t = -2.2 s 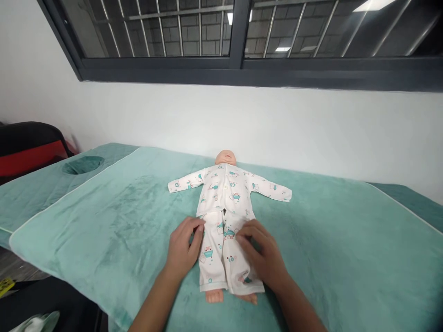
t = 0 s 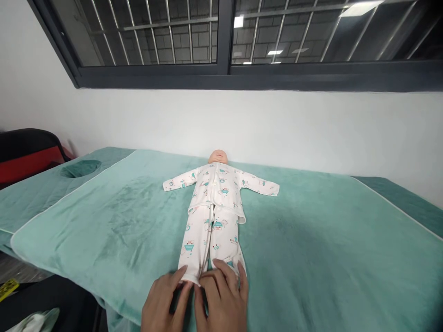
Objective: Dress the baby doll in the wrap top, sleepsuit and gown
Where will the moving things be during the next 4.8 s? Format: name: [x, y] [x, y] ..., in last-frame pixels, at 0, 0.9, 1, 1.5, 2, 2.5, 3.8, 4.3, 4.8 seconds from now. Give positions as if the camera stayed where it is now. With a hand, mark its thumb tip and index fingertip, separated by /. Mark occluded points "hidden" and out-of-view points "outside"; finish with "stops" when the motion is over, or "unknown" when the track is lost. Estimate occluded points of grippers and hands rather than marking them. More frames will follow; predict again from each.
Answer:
right hand: [203, 286]/[198, 287] [206, 293]/[198, 300] [206, 294]/[197, 299] [242, 280]/[239, 267] [242, 286]/[235, 285] [237, 275]/[233, 269] [242, 304]/[237, 312] unknown

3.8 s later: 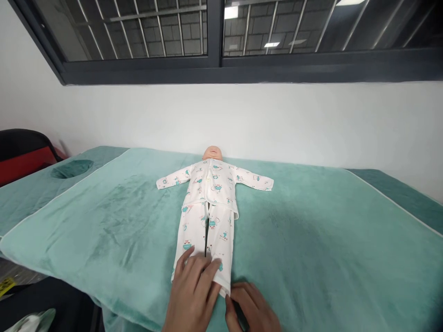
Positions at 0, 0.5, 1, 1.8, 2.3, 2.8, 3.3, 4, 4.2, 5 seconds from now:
left hand: [214, 275]/[222, 262] [202, 291]/[220, 286] [191, 187]/[193, 186] [179, 184]/[181, 177] [168, 182]/[169, 175] [166, 176]/[170, 171] [166, 180]/[173, 172] stops

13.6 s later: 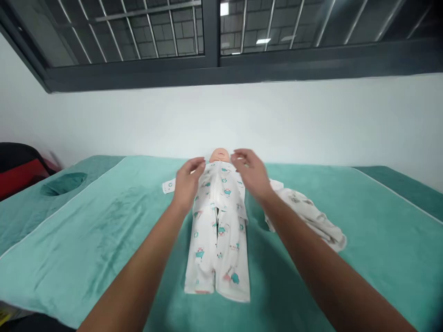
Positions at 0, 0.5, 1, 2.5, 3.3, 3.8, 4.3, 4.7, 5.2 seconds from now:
left hand: [205, 164]/[206, 159] [211, 166]/[220, 162] [213, 166]/[222, 162] [212, 174]/[218, 171] [211, 174]/[219, 172] [211, 175]/[218, 173] [214, 182]/[217, 183] stops
right hand: [234, 158]/[235, 153] [219, 163]/[220, 168] [223, 160]/[226, 167] [221, 171]/[224, 172] [222, 176]/[221, 177] [225, 173]/[226, 175] [217, 190]/[222, 190] [217, 189]/[222, 192] [221, 189]/[225, 193]

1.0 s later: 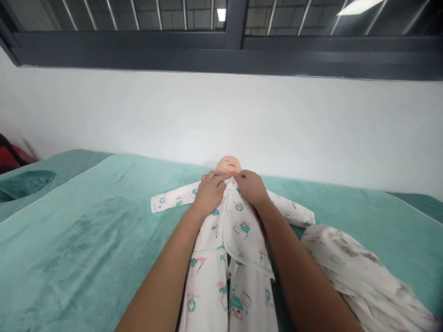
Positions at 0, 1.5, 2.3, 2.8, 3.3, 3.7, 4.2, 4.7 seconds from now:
left hand: [222, 182]/[234, 177] [223, 196]/[231, 192] [221, 196]/[232, 193] [221, 198]/[231, 195] [226, 213]/[231, 214] [226, 213]/[231, 219] [230, 216]/[234, 219] [223, 219]/[234, 220]
right hand: [235, 174]/[240, 185] [236, 194]/[239, 195] [237, 201]/[235, 203] [242, 196]/[241, 198] [229, 226]/[238, 227] [229, 222]/[238, 229] [239, 228]/[244, 233] [239, 224]/[239, 227]

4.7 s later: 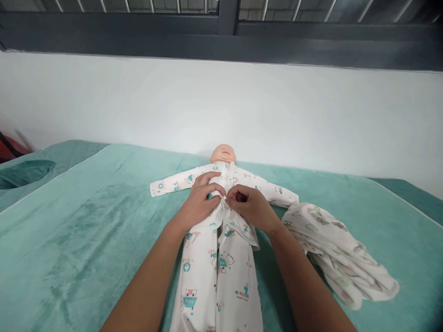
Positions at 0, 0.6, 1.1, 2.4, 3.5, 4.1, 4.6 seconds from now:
white printed baby top: [224, 192] [225, 194] [238, 188] [250, 184] [186, 203] [194, 203] [190, 204]
baby doll: [223, 156] [223, 156] [223, 156] [223, 156] [223, 157] [238, 150] [235, 157]
left hand: [217, 197]/[226, 198] [216, 196]/[224, 200] [219, 191]/[218, 190] [197, 172]/[196, 173] [186, 170]/[188, 175] [175, 179]/[179, 182] [179, 183]/[181, 167]
right hand: [230, 201]/[231, 204] [232, 195]/[234, 196] [252, 186]/[254, 190] [226, 182]/[220, 174] [195, 181]/[194, 179] [209, 167]/[205, 160] [201, 172]/[198, 166]

